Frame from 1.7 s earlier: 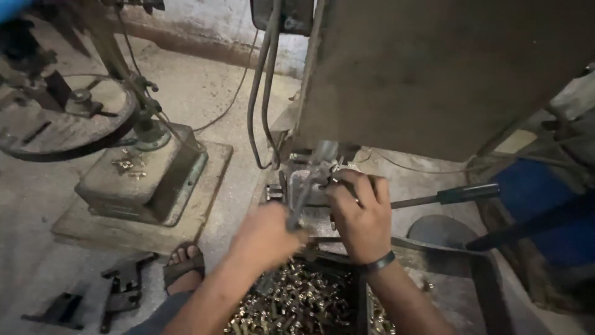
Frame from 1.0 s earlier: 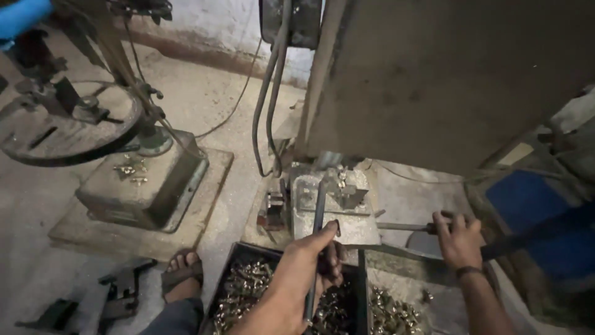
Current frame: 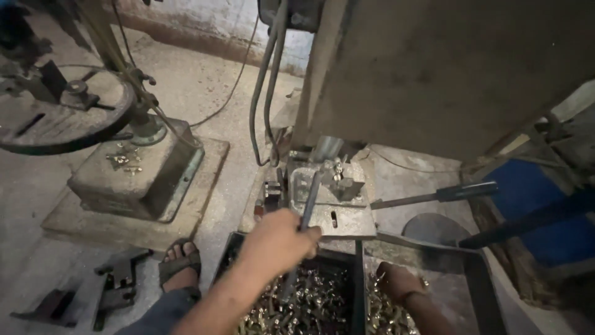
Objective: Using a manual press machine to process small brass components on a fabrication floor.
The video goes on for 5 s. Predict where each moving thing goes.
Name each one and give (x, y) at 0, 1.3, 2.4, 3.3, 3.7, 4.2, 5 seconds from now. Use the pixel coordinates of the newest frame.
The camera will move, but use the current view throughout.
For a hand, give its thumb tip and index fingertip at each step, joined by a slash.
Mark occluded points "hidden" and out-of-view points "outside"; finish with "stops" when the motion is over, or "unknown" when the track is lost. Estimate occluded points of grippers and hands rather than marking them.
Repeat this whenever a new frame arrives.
steel clamp lever rod: (302, 230) (284, 206) (315, 229) (311, 225) (309, 235) (279, 214) (312, 227)
press lever with dark grip: (466, 192) (466, 192) (456, 212) (457, 200) (457, 200) (457, 200) (459, 194)
small brass component: hidden hidden hidden hidden hidden (369, 255) (333, 171)
left hand: (321, 230)/(307, 247) (294, 216)/(282, 211) (333, 222)/(333, 246) (327, 224)/(327, 245) (325, 237)/(319, 259) (292, 220)/(280, 221) (334, 232)/(339, 247)
right hand: (382, 283)/(381, 277) (333, 192)/(343, 181) (433, 200)/(449, 193) (458, 254)/(464, 240) (395, 293)/(402, 292) (381, 258)/(374, 251) (444, 181)/(457, 167)

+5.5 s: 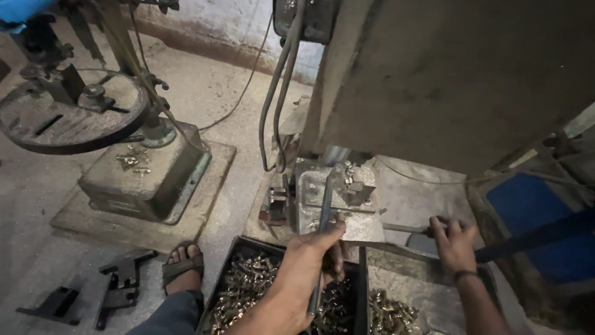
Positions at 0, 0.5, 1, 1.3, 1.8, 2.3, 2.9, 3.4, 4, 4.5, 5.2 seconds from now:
steel clamp lever rod: (322, 234) (321, 232) (318, 240) (316, 241) (286, 219) (301, 239) (295, 225) (320, 240) (319, 236) (320, 239) (285, 219)
press lever with dark grip: (449, 233) (456, 225) (471, 208) (471, 208) (471, 208) (471, 208) (471, 208) (471, 208) (446, 231) (453, 230) (466, 207)
small brass component: hidden hidden hidden hidden (385, 232) (347, 227) (345, 183) (347, 178) stops
left hand: (339, 227)/(338, 254) (338, 229)/(336, 258) (331, 243)/(326, 266) (332, 246)/(320, 261) (301, 225)/(289, 223) (327, 218)/(321, 234) (314, 221)/(296, 222) (350, 243)/(347, 263) (335, 225)/(327, 255) (339, 228)/(335, 254) (305, 227)/(292, 237)
right hand: (434, 223)/(440, 219) (497, 219)/(493, 217) (372, 314)/(369, 291) (373, 306)/(373, 295) (387, 250)/(381, 232) (349, 229)/(346, 221) (349, 195)/(355, 211) (430, 183)/(429, 184) (430, 224)/(440, 215) (490, 221)/(483, 220) (382, 287)/(383, 283)

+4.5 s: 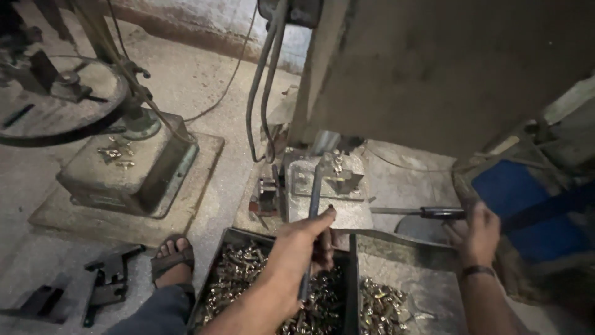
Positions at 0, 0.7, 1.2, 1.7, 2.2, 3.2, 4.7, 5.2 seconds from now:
steel clamp lever rod: (311, 225) (276, 207) (283, 216) (311, 226) (311, 226) (282, 209) (314, 227) (313, 228)
press lever with dark grip: (443, 213) (456, 188) (456, 188) (460, 190) (438, 218) (469, 193) (451, 214) (442, 221)
left hand: (330, 213)/(327, 240) (296, 214)/(284, 225) (297, 216)/(284, 221) (331, 219)/(329, 249) (326, 212)/(323, 244) (293, 219)/(287, 230) (332, 225)/(329, 249) (332, 224)/(331, 247)
right hand: (478, 203)/(471, 203) (374, 271)/(375, 267) (331, 188)/(333, 176) (441, 173)/(463, 170) (424, 208)/(430, 204) (367, 287)/(372, 282) (434, 206)/(447, 203) (450, 206)/(450, 205)

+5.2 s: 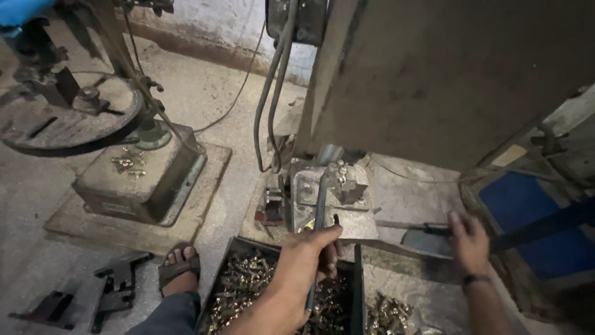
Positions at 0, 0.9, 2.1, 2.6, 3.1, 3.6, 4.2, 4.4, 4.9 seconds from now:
steel clamp lever rod: (317, 234) (279, 218) (289, 226) (316, 235) (314, 235) (315, 232) (285, 216) (290, 222) (300, 229)
press lever with dark grip: (445, 230) (464, 201) (464, 201) (462, 201) (442, 229) (460, 205) stops
small brass component: hidden hidden hidden hidden hidden hidden (378, 289) (360, 225) (339, 178)
left hand: (336, 231)/(335, 253) (295, 221)/(277, 226) (304, 232)/(286, 232) (334, 228)/(332, 257) (329, 225)/(332, 248) (335, 227)/(332, 254) (300, 223)/(290, 221) (307, 225)/(291, 225) (313, 234)/(300, 241)
right hand: (455, 216)/(456, 216) (380, 310)/(373, 298) (342, 204)/(354, 202) (441, 183)/(473, 180) (428, 220)/(436, 215) (459, 230)/(468, 229) (377, 291)/(382, 291) (371, 260)/(373, 254) (335, 202)/(341, 195)

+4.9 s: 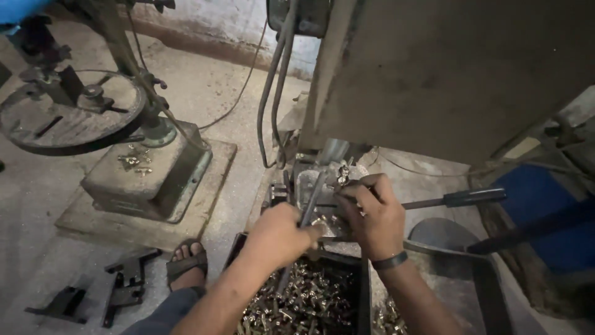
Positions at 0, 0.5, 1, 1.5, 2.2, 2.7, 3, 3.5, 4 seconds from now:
steel clamp lever rod: (303, 226) (319, 235) (320, 234) (317, 230) (284, 215) (314, 235) (320, 236) (321, 236) (310, 236)
press lever with dark grip: (473, 197) (462, 219) (447, 233) (464, 201) (464, 201) (464, 201) (461, 217) (448, 235) (469, 204)
small brass component: hidden hidden hidden hidden (366, 254) (342, 175) stops
left hand: (317, 232)/(304, 238) (336, 224)/(334, 250) (334, 221)/(335, 249) (336, 224)/(334, 245) (302, 219)/(289, 215) (345, 246)/(337, 264) (336, 226)/(338, 253) (337, 226)/(338, 254) (327, 235)/(315, 253)
right hand: (339, 198)/(345, 191) (450, 201)/(469, 198) (433, 223)/(437, 217) (429, 258)/(429, 255) (374, 257)/(376, 254) (418, 169)/(435, 163) (442, 203)/(456, 198) (436, 223)/(440, 222) (396, 310)/(396, 303)

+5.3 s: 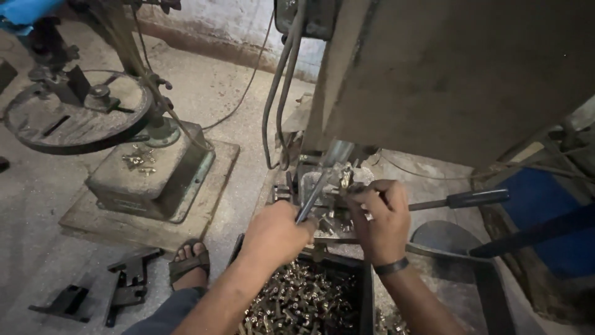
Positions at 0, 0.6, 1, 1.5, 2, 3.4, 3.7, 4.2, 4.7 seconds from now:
steel clamp lever rod: (299, 221) (326, 231) (325, 234) (321, 230) (289, 217) (324, 233) (322, 232) (324, 232) (299, 224)
press lever with dark grip: (477, 198) (472, 216) (452, 229) (468, 206) (468, 206) (468, 216) (459, 221) (461, 229) (477, 200)
left hand: (314, 223)/(297, 230) (341, 221)/(337, 249) (339, 219)/(335, 246) (340, 224)/(338, 246) (304, 224)/(297, 233) (341, 223)/(334, 251) (338, 220)/(333, 247) (340, 223)/(338, 245) (316, 233)/(302, 243)
right hand: (350, 201)/(356, 199) (448, 203)/(470, 193) (435, 220)/(444, 213) (471, 234)/(476, 236) (386, 311)/(390, 300) (456, 202)/(474, 191) (444, 213)/(454, 208) (471, 211)/(467, 213) (380, 320)/(381, 301)

